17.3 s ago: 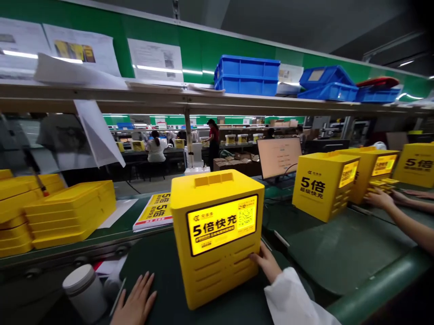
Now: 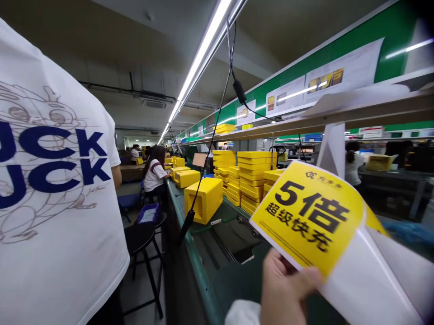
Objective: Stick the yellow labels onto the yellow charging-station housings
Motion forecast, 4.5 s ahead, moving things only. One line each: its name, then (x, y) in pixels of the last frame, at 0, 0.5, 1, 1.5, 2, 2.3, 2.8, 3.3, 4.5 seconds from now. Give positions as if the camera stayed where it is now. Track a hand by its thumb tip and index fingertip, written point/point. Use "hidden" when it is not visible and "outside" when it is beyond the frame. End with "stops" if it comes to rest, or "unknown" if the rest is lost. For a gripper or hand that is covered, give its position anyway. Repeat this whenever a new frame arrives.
white backing sheet with yellow label: (325, 233) (278, 290) (290, 295) (313, 305) stops
left hand: (329, 280)/(307, 246) (257, 292)/(251, 269) outside outside outside/(420, 303) outside outside outside outside

